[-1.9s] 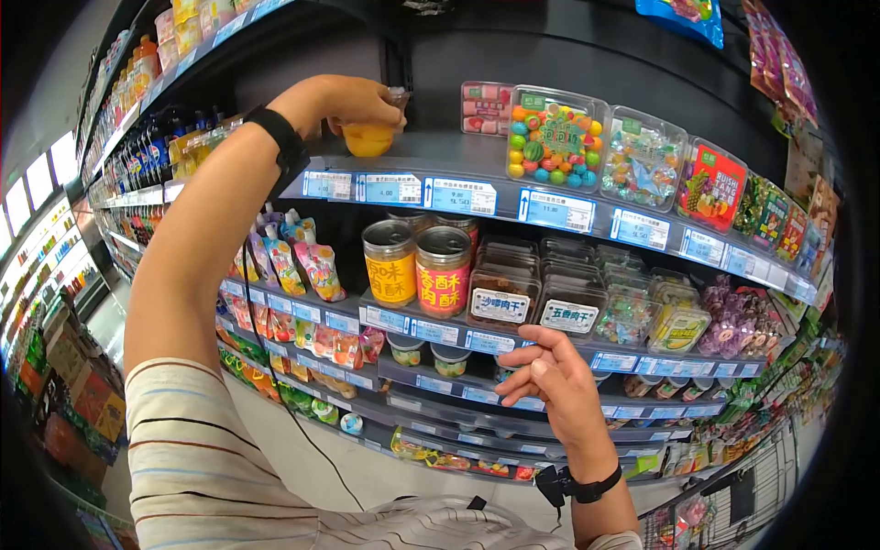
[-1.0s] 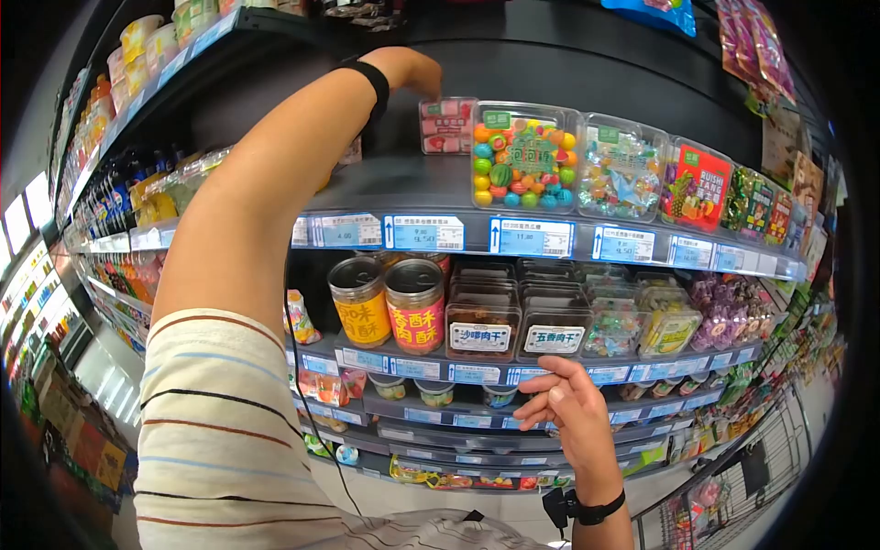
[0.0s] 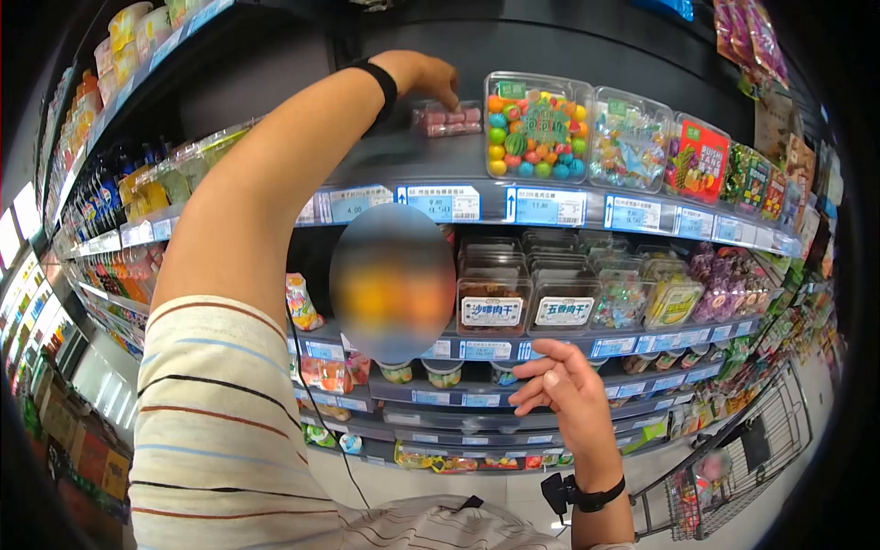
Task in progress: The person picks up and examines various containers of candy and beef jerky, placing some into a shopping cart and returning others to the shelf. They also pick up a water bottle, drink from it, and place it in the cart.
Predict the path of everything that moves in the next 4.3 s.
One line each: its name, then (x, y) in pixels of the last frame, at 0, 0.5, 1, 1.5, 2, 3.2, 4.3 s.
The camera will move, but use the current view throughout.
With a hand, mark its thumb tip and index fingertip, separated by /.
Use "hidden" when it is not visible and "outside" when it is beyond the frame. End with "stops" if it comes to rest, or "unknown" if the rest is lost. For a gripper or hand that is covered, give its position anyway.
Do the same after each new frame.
clear box of pink fruit roll candy: (448, 120) (449, 114) (428, 106) (423, 111) (354, 125) (587, 358) (459, 359)
left hand: (454, 112)/(446, 86) (440, 103)/(440, 94) (419, 71)/(413, 76) (423, 94)/(406, 78) (323, 78)/(353, 58) (565, 380)/(541, 328) (494, 386)/(496, 335)
right hand: (549, 371)/(536, 346) (549, 376)/(536, 350) (520, 354)/(504, 323) (516, 367)/(500, 340) (519, 360)/(499, 311) (618, 387)/(603, 350) (510, 465)/(516, 410)

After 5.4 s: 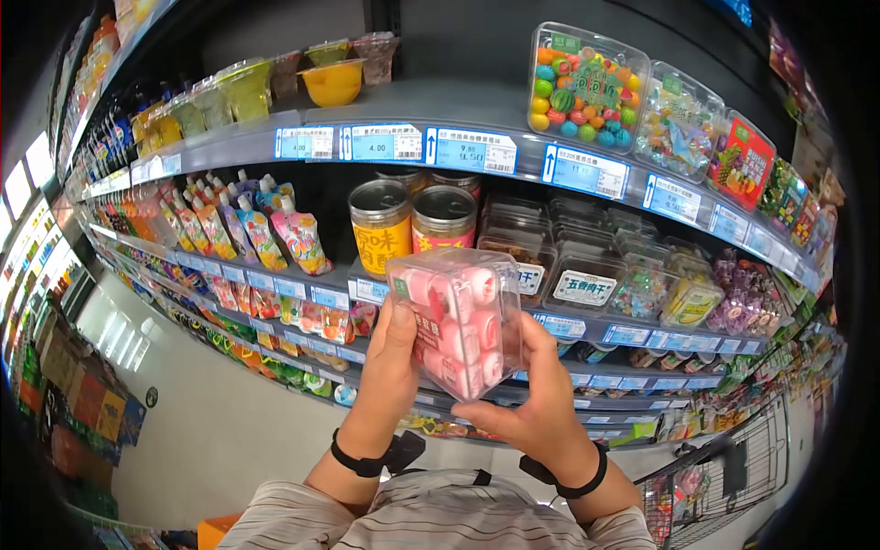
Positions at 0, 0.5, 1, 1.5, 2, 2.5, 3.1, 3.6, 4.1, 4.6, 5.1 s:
clear box of pink fruit roll candy: (455, 322) (407, 117) (451, 43) (465, 61) stops
left hand: (398, 304)/(428, 274) (328, 136)/(362, 89) (410, 31)/(415, 32) (430, 46)/(437, 51) (433, 56)/(441, 58) (412, 312)/(412, 299) (447, 395)/(452, 390) (501, 177)/(531, 128) (536, 147)/(551, 106) (547, 152)/(552, 105) (552, 151)/(556, 100)
right hand: (449, 416)/(506, 312) (540, 326)/(558, 226) (536, 346)/(544, 285) (520, 354)/(529, 299) (511, 357)/(521, 307) (492, 378)/(483, 363) (432, 419)/(433, 408) (685, 269)/(704, 229) (638, 190)/(649, 146) (633, 186)/(648, 144) (638, 184)/(660, 145)

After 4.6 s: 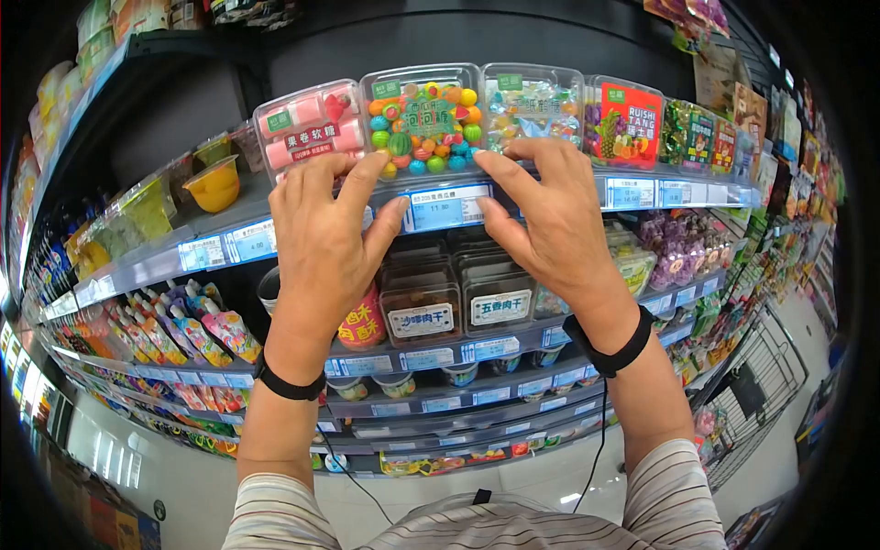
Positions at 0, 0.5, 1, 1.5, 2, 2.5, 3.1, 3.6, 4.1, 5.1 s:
left hand: (394, 207)/(383, 161) (397, 205)/(386, 154) (569, 230)/(590, 179) (684, 190)/(691, 156) (670, 188)/(667, 153) (661, 182)/(668, 158) (640, 346)/(639, 334) (641, 367)/(636, 358) (631, 377)/(626, 372) (634, 381)/(628, 376)
right hand: (492, 206)/(492, 159) (496, 202)/(507, 154) (654, 214)/(668, 177) (713, 202)/(720, 173) (701, 194)/(709, 167) (700, 192)/(707, 165) (733, 210)/(736, 188) (728, 126)/(717, 103) (712, 120)/(697, 106) (715, 116)/(704, 107)

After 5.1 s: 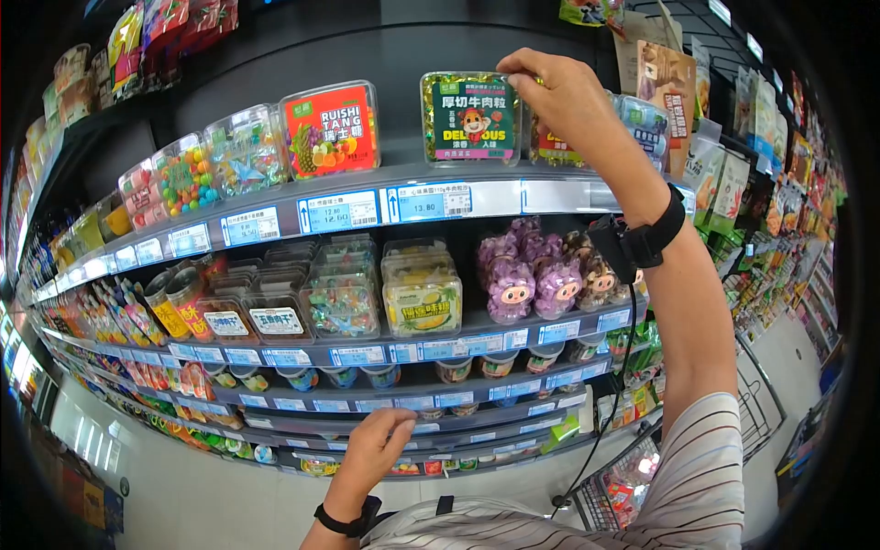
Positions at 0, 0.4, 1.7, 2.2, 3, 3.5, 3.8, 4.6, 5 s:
green-label beef jerky box: (470, 117) (470, 118) (469, 119) (464, 119) (462, 119) (449, 120) (440, 120) stops
red-label beef jerky box: (558, 139) (558, 139) (558, 139) (558, 139) (558, 139) (558, 139) (558, 139) (558, 139) (583, 127)
left hand: (412, 425)/(411, 418) (412, 422)/(413, 413) (392, 208)/(410, 189) (395, 216)/(418, 192) (396, 217)/(419, 191) (388, 205)/(394, 173) (388, 207)/(393, 175) (392, 317)/(397, 292) (400, 368)/(403, 345)
right hand: (518, 76)/(508, 71) (520, 77)/(506, 71) (513, 86)/(501, 70) (520, 89)/(504, 73) (516, 82)/(500, 70) (508, 84)/(490, 72) (497, 83)/(482, 73) (630, 81)/(615, 62) (587, 83)/(575, 66)

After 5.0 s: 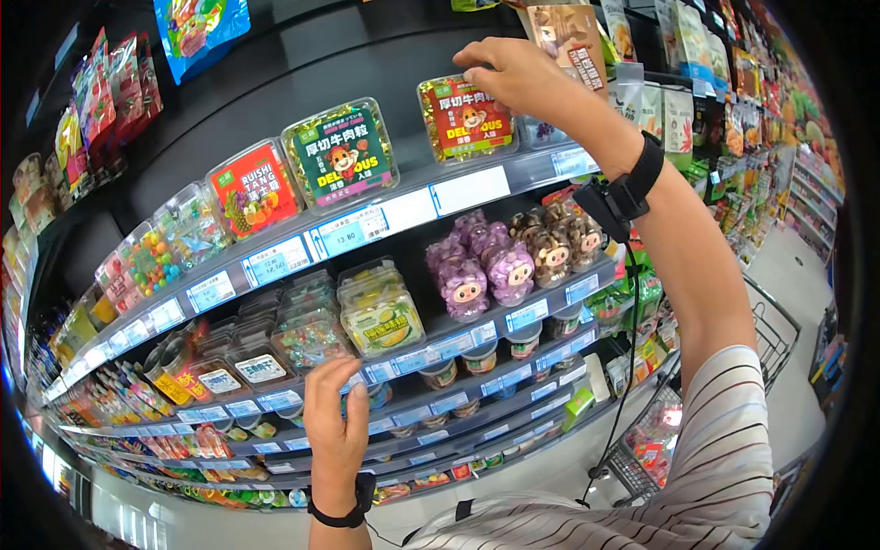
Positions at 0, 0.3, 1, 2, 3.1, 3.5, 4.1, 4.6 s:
red-label beef jerky box: (467, 117) (466, 117) (450, 122) (438, 125) (446, 118) stops
clear box of blue roll candy: (542, 129) (542, 129) (542, 129) (542, 129) (542, 129) (542, 129) (542, 129) (546, 103)
left hand: (359, 387)/(356, 366) (360, 399)/(356, 381) (387, 393)/(383, 378) (418, 405)/(416, 391) (419, 411)/(417, 397) (417, 413)/(415, 400) (424, 421)/(421, 410) (410, 427)/(408, 416)
right hand: (471, 70)/(457, 57) (457, 76)/(457, 67) (440, 73)/(439, 69) (435, 108)/(442, 80) (561, 137)/(546, 126) (543, 150)/(529, 131) (467, 191)/(454, 160) (569, 94)/(571, 67)

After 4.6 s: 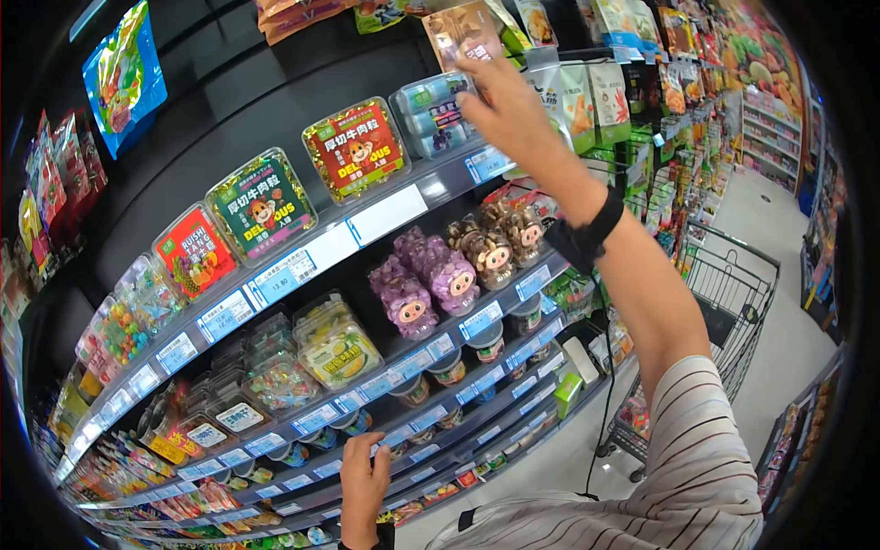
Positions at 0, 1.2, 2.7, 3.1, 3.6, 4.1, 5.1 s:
left hand: (386, 449)/(382, 439) (401, 445)/(395, 435) (413, 461)/(410, 452) (382, 499)/(379, 491) (388, 531)/(385, 526) (394, 540)/(391, 536) outside
right hand: (466, 96)/(465, 68) (439, 100)/(422, 82) (330, 273)/(307, 246) (288, 277)/(275, 244) (259, 299)/(244, 265) (297, 361)/(275, 336) (664, 414)/(669, 404)

